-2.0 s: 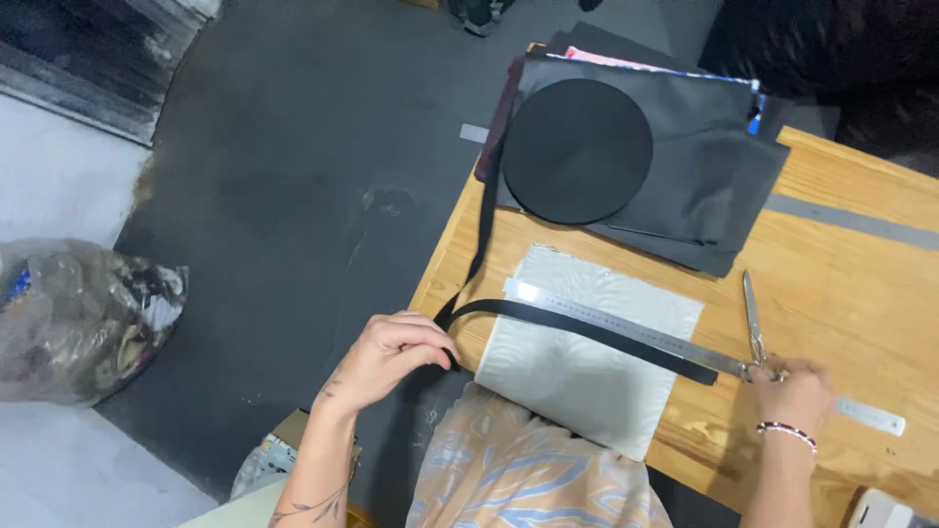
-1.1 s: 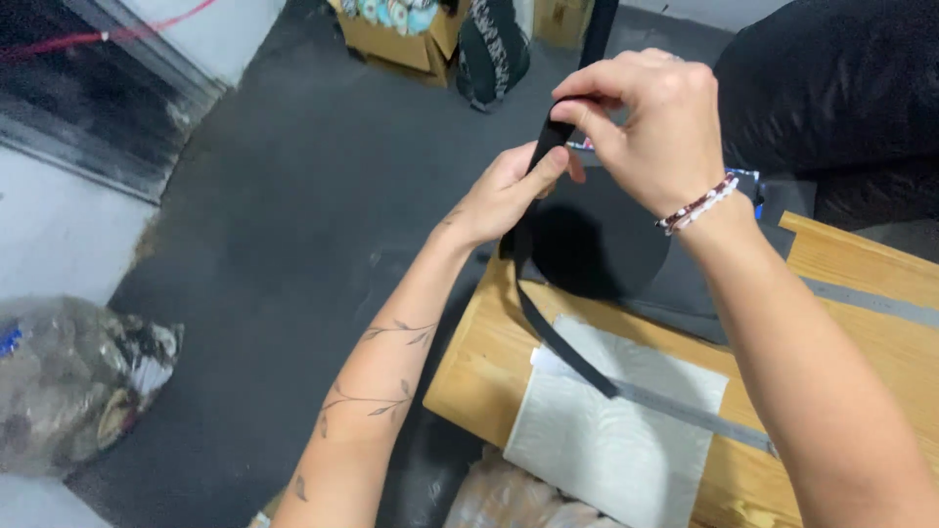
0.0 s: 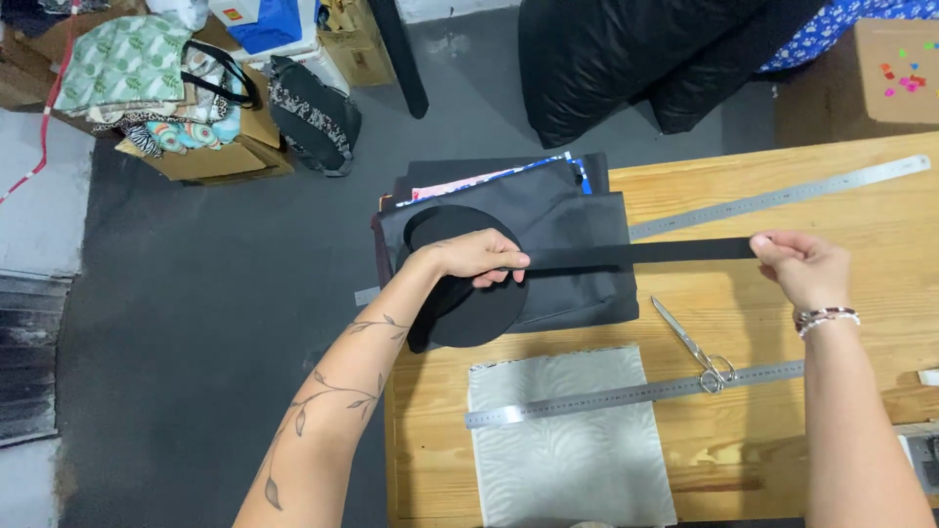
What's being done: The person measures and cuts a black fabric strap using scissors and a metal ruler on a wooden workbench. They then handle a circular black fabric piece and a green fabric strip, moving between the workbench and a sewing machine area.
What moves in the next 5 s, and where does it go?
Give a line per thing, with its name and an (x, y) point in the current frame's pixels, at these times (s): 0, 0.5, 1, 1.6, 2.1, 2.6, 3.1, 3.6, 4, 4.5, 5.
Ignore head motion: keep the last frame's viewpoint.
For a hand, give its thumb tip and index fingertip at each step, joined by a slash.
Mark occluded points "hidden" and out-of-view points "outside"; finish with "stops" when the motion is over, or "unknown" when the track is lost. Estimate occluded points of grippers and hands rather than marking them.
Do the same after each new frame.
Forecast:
black strap lengths: (631, 254) (673, 253) (693, 262) (696, 277) (678, 281) (665, 310) (662, 423) (666, 445) (670, 444) (664, 450) (645, 484)
left hand: (530, 260)/(515, 283) (553, 260)/(547, 276) (580, 254)/(570, 263) (581, 253)/(568, 271) (605, 263)/(590, 281) (642, 287)/(615, 312) (655, 378)/(681, 385) (652, 359)/(675, 359) (646, 332)/(663, 328) (623, 301)/(646, 301) (623, 318)/(642, 331)
right hand: (755, 239)/(759, 236) (830, 244)/(836, 244) (840, 268)/(846, 267) (831, 291)/(843, 293) (690, 259)/(708, 232) (636, 302)/(640, 299) (658, 422)/(649, 433) (663, 454)/(654, 460) (668, 453)/(659, 461) (662, 456)/(652, 461) (683, 401)/(683, 402)

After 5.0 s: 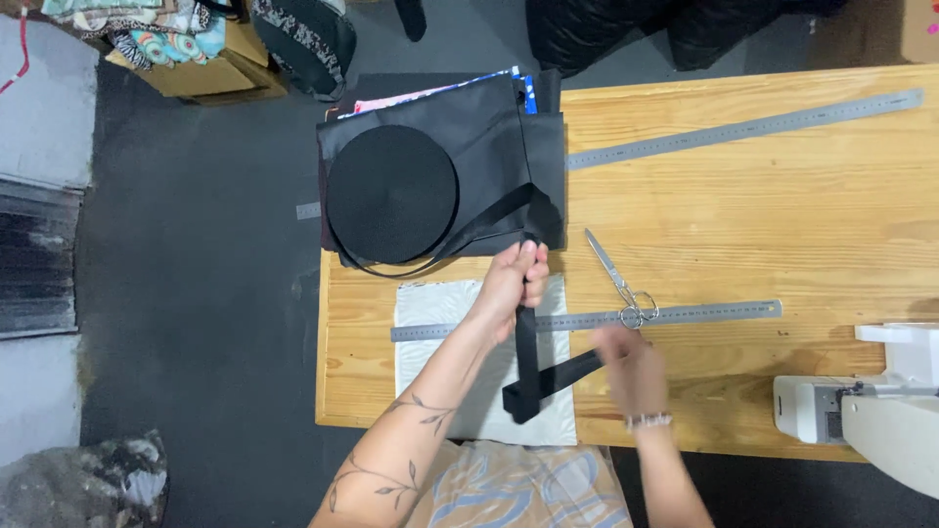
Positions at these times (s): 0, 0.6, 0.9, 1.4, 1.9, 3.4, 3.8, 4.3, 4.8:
metal scissors: (622, 286) (617, 300) (580, 367) (545, 358) (537, 360) (521, 373) (594, 333) (698, 258) (691, 260)
black strap lengths: (522, 399) (496, 407) (483, 412) (476, 419) (472, 416) (468, 418) (470, 414) (488, 410) (491, 403)
left hand: (530, 241)/(546, 255) (508, 304)/(524, 322) (497, 316)/(512, 338) (491, 327)/(504, 353) (486, 327)/(497, 350) (481, 346)/(488, 377) (468, 338)/(483, 359) (435, 324)/(445, 326) (427, 335)/(405, 315)
right hand: (592, 332)/(598, 335) (632, 330)/(637, 315) (589, 435)/(606, 402) (549, 420)/(576, 393) (545, 421)/(580, 401) (525, 423)/(566, 412) (579, 353)/(596, 353) (691, 289)/(704, 293) (636, 275)/(645, 277)

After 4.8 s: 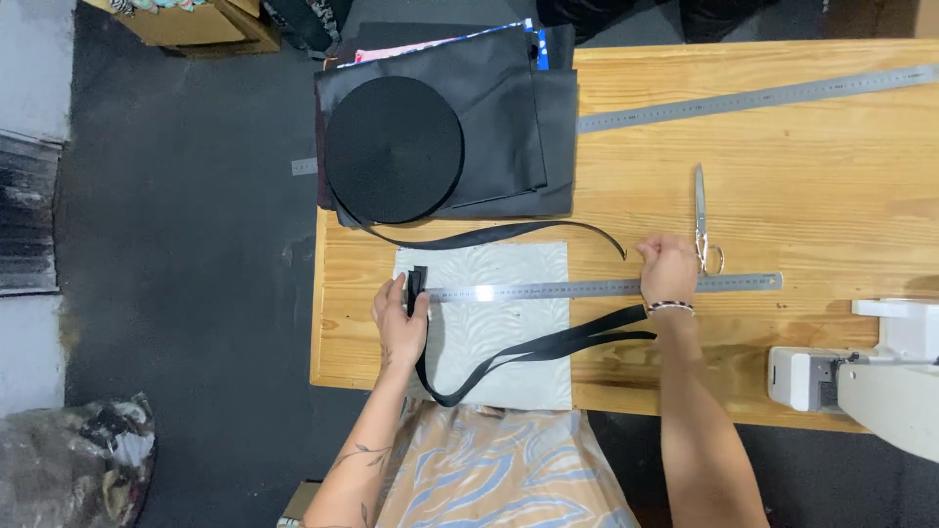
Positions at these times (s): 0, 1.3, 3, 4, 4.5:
left hand: (424, 296)/(403, 276) (472, 310)/(478, 301) unknown
right hand: (637, 244)/(645, 247) outside (900, 145)/(880, 147) outside outside

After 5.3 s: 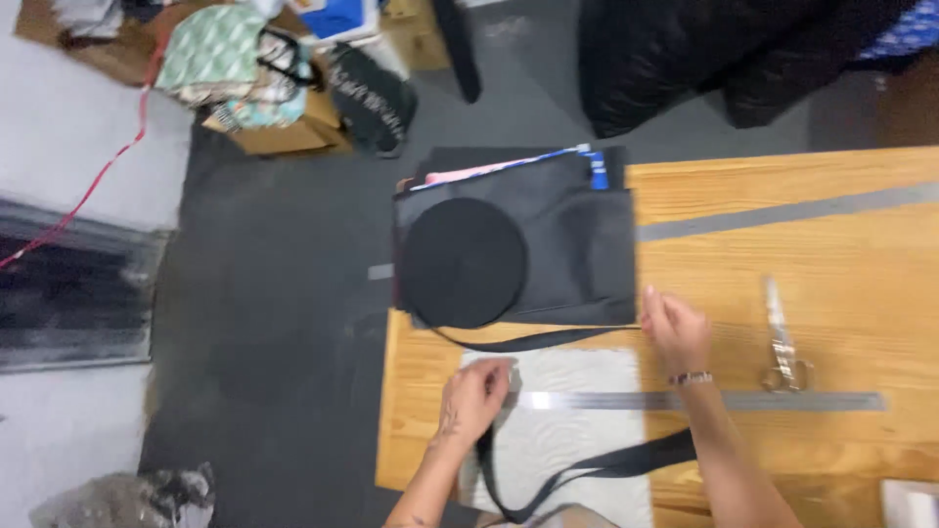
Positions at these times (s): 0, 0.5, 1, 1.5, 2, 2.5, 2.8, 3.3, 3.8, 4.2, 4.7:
roll of black webbing: (464, 261) (464, 261) (467, 257) (463, 260) (449, 265) (562, 443) outside outside outside outside outside
left hand: (500, 375)/(509, 368) (392, 297)/(392, 276) (412, 275)/(406, 252) (410, 276)/(401, 248) (401, 282)/(397, 261) (497, 422)/(530, 427) outside outside outside outside outside
right hand: (649, 293)/(641, 325) (492, 357)/(490, 343) (511, 345)/(506, 334) (543, 287)/(529, 262) (503, 262)/(490, 246) (652, 460)/(660, 433) outside unknown

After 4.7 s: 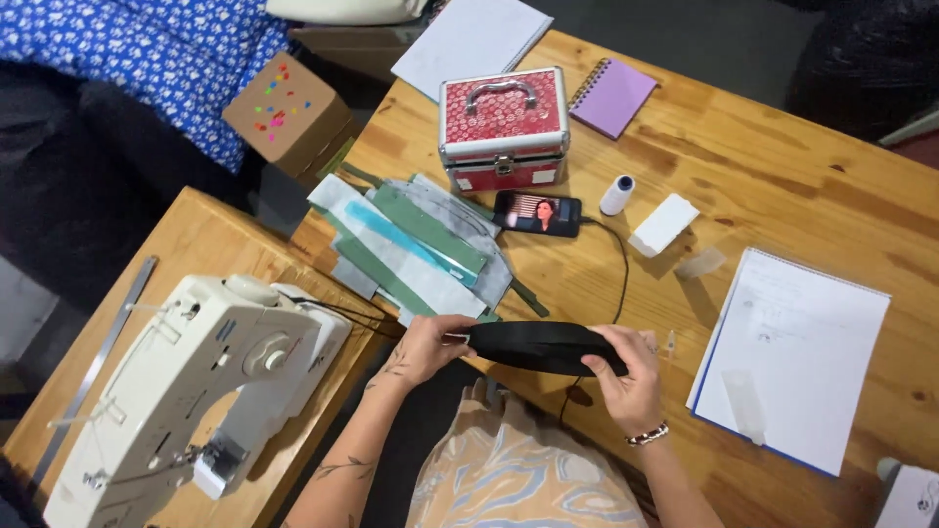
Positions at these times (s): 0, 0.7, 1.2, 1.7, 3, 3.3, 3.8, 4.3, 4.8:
roll of black webbing: (543, 348) (573, 348) (569, 353) (550, 348) (541, 345) (539, 348) (540, 347) (580, 336) (559, 332)
left hand: (467, 352)/(481, 325) (560, 362)/(561, 326) (556, 366)/(561, 334) (537, 363)/(537, 331) (504, 382)/(503, 341) (498, 389)/(492, 365) (514, 389)/(496, 355) (582, 350)/(587, 326) (546, 341)/(554, 324)
right hand: (583, 351)/(591, 330) (584, 357)/(589, 313) (599, 338)/(608, 351) (577, 334)/(588, 338) (576, 324)/(582, 314) (587, 322)/(589, 313) (591, 322)/(592, 313) (580, 325)/(585, 317) (596, 317)/(598, 304)

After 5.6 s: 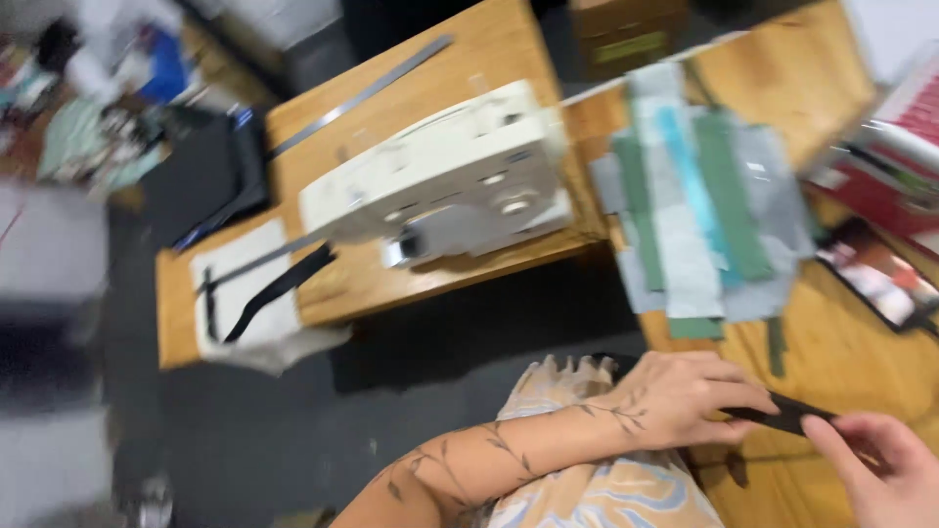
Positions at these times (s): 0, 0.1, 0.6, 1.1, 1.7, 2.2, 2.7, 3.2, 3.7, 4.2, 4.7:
roll of black webbing: (778, 414) (769, 404) (771, 401) (748, 402) (798, 418) (803, 424) stops
left hand: (750, 422)/(774, 407) (734, 412)/(754, 398) (750, 422)/(757, 408) (755, 426)/(760, 421) (774, 427)/(787, 423) stops
right hand: (810, 422)/(835, 426) (797, 411)/(829, 408) (762, 400)/(788, 392) (768, 407)/(792, 400) outside outside outside (929, 510)/outside outside outside outside

